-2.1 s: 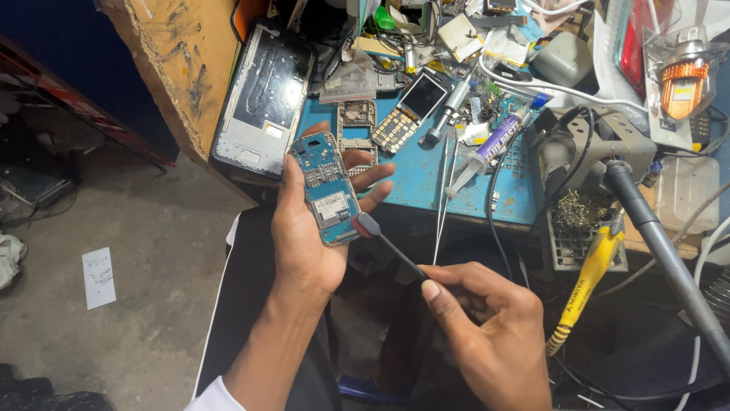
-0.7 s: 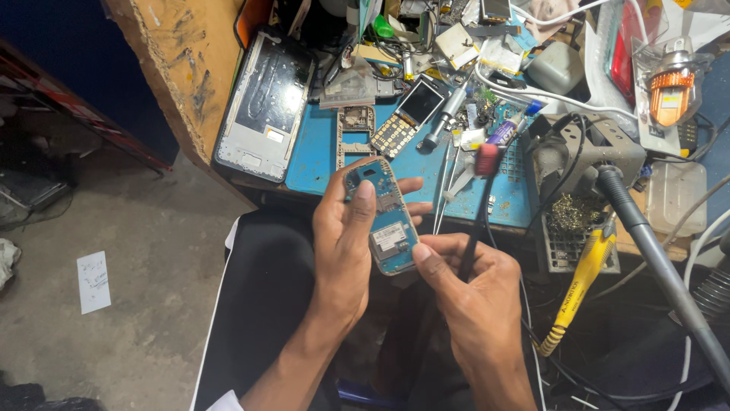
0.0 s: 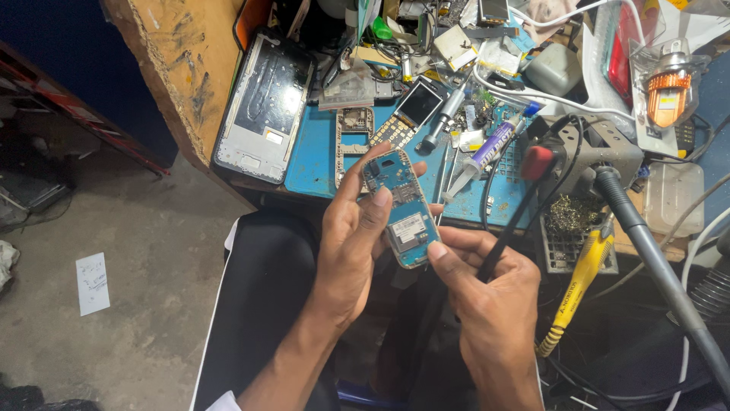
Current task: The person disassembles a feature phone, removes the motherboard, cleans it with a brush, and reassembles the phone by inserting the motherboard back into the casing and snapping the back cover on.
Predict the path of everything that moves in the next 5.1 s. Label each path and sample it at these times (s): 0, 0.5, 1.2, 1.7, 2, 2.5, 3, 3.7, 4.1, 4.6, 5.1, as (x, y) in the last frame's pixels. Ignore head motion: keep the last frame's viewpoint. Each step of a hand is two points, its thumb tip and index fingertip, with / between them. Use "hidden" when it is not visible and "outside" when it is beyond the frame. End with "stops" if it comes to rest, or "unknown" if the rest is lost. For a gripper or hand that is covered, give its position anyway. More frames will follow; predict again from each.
black toothbrush with red bristles: (509, 228) (507, 223) (502, 95) (496, 59) (473, 64) (455, 69) (460, 91) stops
feature phone body with blue motherboard: (401, 209) (400, 207) (348, 189) (343, 187) (346, 187) (343, 187) (317, 181) (358, 201) (389, 215) (359, 203) (296, 188)
left hand: (383, 192)/(390, 147) (369, 194)/(401, 160) (303, 171)/(355, 156) (299, 169)/(351, 153) (302, 169)/(355, 155) (301, 170)/(351, 152) (273, 165)/(323, 148) (321, 174)/(377, 166) (357, 187)/(404, 185) (320, 177)/(373, 179) (252, 172)/(307, 156)
right hand: (432, 247)/(434, 231) (436, 249)/(433, 233) (501, 140)/(506, 113) (495, 108)/(498, 56) (470, 116)/(482, 69) (451, 121)/(451, 90) (453, 123)/(443, 99) (405, 164)/(402, 133) (404, 169)/(403, 152) (377, 197)/(390, 139) (364, 209)/(361, 179)

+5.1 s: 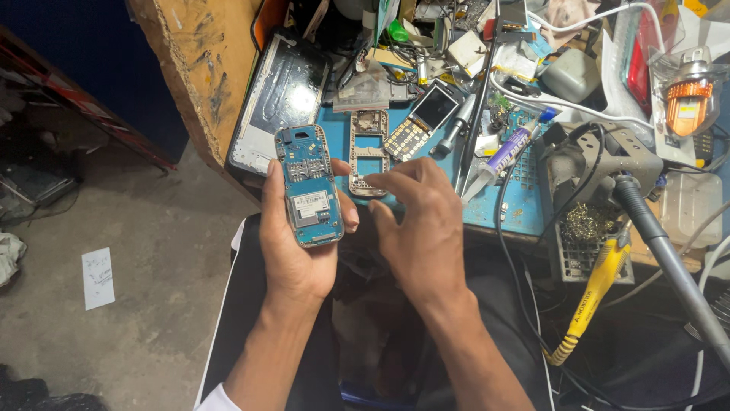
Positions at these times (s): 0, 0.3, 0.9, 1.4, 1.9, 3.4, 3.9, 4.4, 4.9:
feature phone body with blue motherboard: (309, 186) (311, 186) (303, 185) (334, 184) (360, 191) (382, 205) (390, 200) stops
beige phone back housing: (368, 152) (368, 156) (371, 148) (420, 142) (416, 180) (396, 191) (397, 193) stops
left hand: (266, 169)/(321, 155) (268, 171)/(322, 155) (257, 169)/(313, 153) (290, 170)/(342, 153) (318, 177)/(360, 157) (365, 196)/(384, 154) (368, 206)/(386, 156) (372, 206)/(383, 157) (387, 219)/(376, 142)
right hand: (375, 208)/(374, 178) (366, 214)/(366, 186) (377, 189)/(380, 177) (456, 181)/(463, 172) (454, 229)/(465, 207) (401, 239)/(419, 202) (395, 243)/(426, 194) (391, 244)/(420, 197) (395, 248)/(420, 202)

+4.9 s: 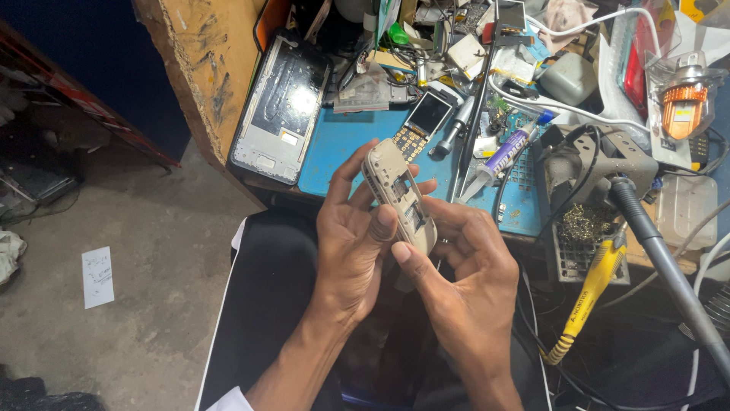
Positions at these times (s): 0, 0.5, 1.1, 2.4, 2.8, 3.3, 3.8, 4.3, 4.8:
feature phone body with blue motherboard: (395, 203) (389, 202) (402, 197) (381, 207) (388, 210) (384, 210) (381, 208) stops
beige phone back housing: (401, 198) (396, 198) (414, 185) (388, 202) (393, 206) (386, 208) (386, 205) (399, 196) (392, 212)
left hand: (390, 218)/(378, 141) (400, 204)/(371, 142) (360, 174)/(368, 146) (344, 180)/(366, 129) (346, 183)/(373, 129) (332, 178)/(365, 131) (339, 181)/(367, 133) (326, 177)/(360, 136) (326, 171)/(361, 136)
right hand: (397, 247)/(422, 202) (412, 242)/(410, 208) (427, 230)/(423, 197) (395, 241)/(408, 205) (397, 243)/(417, 200) (412, 240)/(428, 198) (390, 255)/(419, 206) (429, 240)/(435, 203) (435, 245)/(448, 200)

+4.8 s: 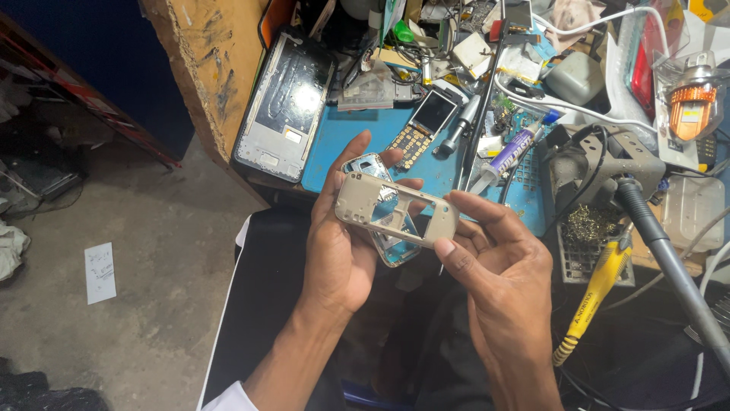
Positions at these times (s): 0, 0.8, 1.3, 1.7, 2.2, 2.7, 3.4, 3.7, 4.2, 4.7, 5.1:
feature phone body with blue motherboard: (382, 211) (390, 223) (413, 235) (411, 239) (386, 212) (379, 207) (378, 207) (382, 205) (385, 205) stops
beige phone back housing: (396, 211) (467, 257) (433, 242) (416, 239) (391, 208) (459, 185) (456, 185) (437, 186) (389, 202) stops
left hand: (331, 170)/(366, 135) (356, 177)/(394, 151) (394, 198)/(438, 179) (380, 193)/(415, 168) (357, 184)/(378, 148) (344, 177)/(360, 140) (341, 177)/(359, 139) (342, 181)/(360, 140) (355, 196)/(367, 139) (350, 197)/(369, 138) (343, 192)/(371, 139)
right hand: (438, 245)/(452, 200) (513, 211)/(516, 190) (445, 212)/(458, 176) (431, 211)/(442, 184) (392, 256)/(410, 209) (511, 210)/(463, 197) (508, 214)/(462, 199) (452, 234)/(461, 201) (394, 246)/(423, 206) (388, 252)/(432, 207) (381, 257)/(459, 209)

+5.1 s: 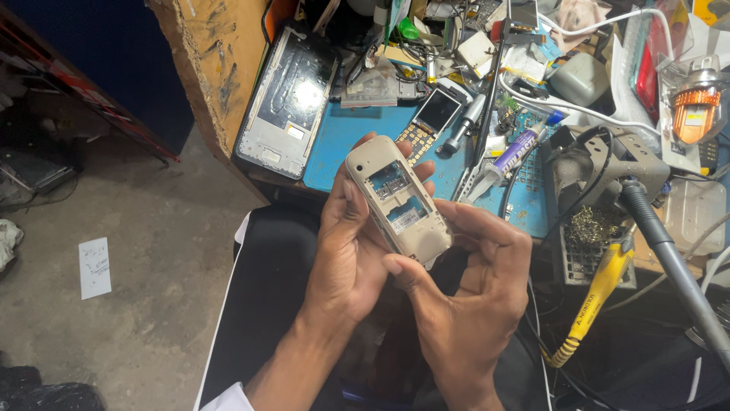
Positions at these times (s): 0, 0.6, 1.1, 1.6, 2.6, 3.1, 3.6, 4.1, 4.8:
feature phone body with blue motherboard: (395, 204) (388, 205) (387, 207) (389, 207) (382, 206) (384, 204) (388, 208) (392, 209) (405, 226)
beige phone back housing: (398, 201) (394, 202) (392, 202) (396, 202) (387, 201) (387, 201) (389, 208) (393, 209) (445, 242)
left hand: (349, 191)/(377, 137) (346, 190)/(367, 137) (356, 200)/(366, 139) (361, 189)/(372, 137) (345, 184)/(359, 136) (378, 186)/(365, 137) (342, 176)/(371, 129) (337, 175)/(370, 135) (382, 184)/(413, 158)
right hand: (385, 257)/(465, 209) (395, 251)/(427, 213) (397, 248)/(408, 212) (397, 247)/(412, 208) (415, 249)/(415, 220) (416, 245)/(425, 211) (421, 242)/(424, 212) (422, 244)/(429, 227) (488, 216)/(487, 189)

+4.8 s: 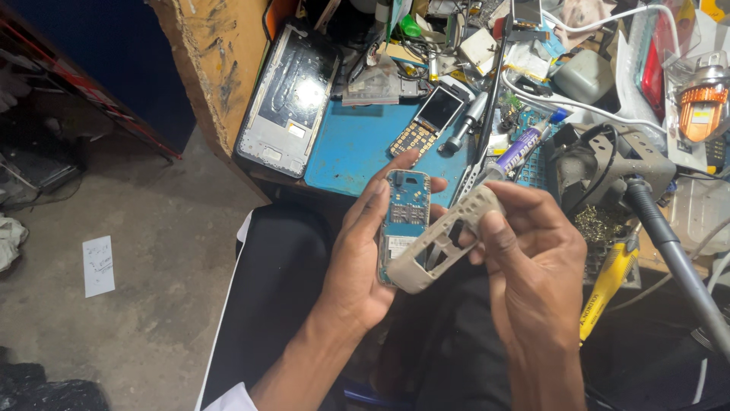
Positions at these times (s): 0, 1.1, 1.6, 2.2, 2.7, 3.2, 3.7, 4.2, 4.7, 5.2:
feature phone body with blue motherboard: (405, 224) (380, 206) (384, 205) (388, 208) (392, 210) (425, 218) (428, 220) (421, 225) (427, 220) (388, 205)
beige phone back housing: (445, 240) (385, 204) (391, 201) (397, 204) (401, 206) (432, 209) (437, 210) (428, 218) (431, 214) (390, 199)
left hand: (381, 181)/(413, 155) (342, 176)/(368, 133) (363, 180)/(379, 135) (371, 192)/(383, 144) (384, 197)/(386, 142) (374, 191)/(404, 170) (380, 200)/(402, 170) (386, 208)/(396, 191) (381, 203)/(397, 175) (341, 167)/(362, 144)
right hand: (488, 213)/(487, 186) (383, 248)/(414, 196) (388, 246)/(401, 202) (398, 247)/(425, 173) (394, 250)/(403, 179) (437, 232)/(428, 192) (443, 229)/(442, 202) (434, 234)/(440, 203) (436, 234)/(447, 200) (435, 243)/(437, 193)

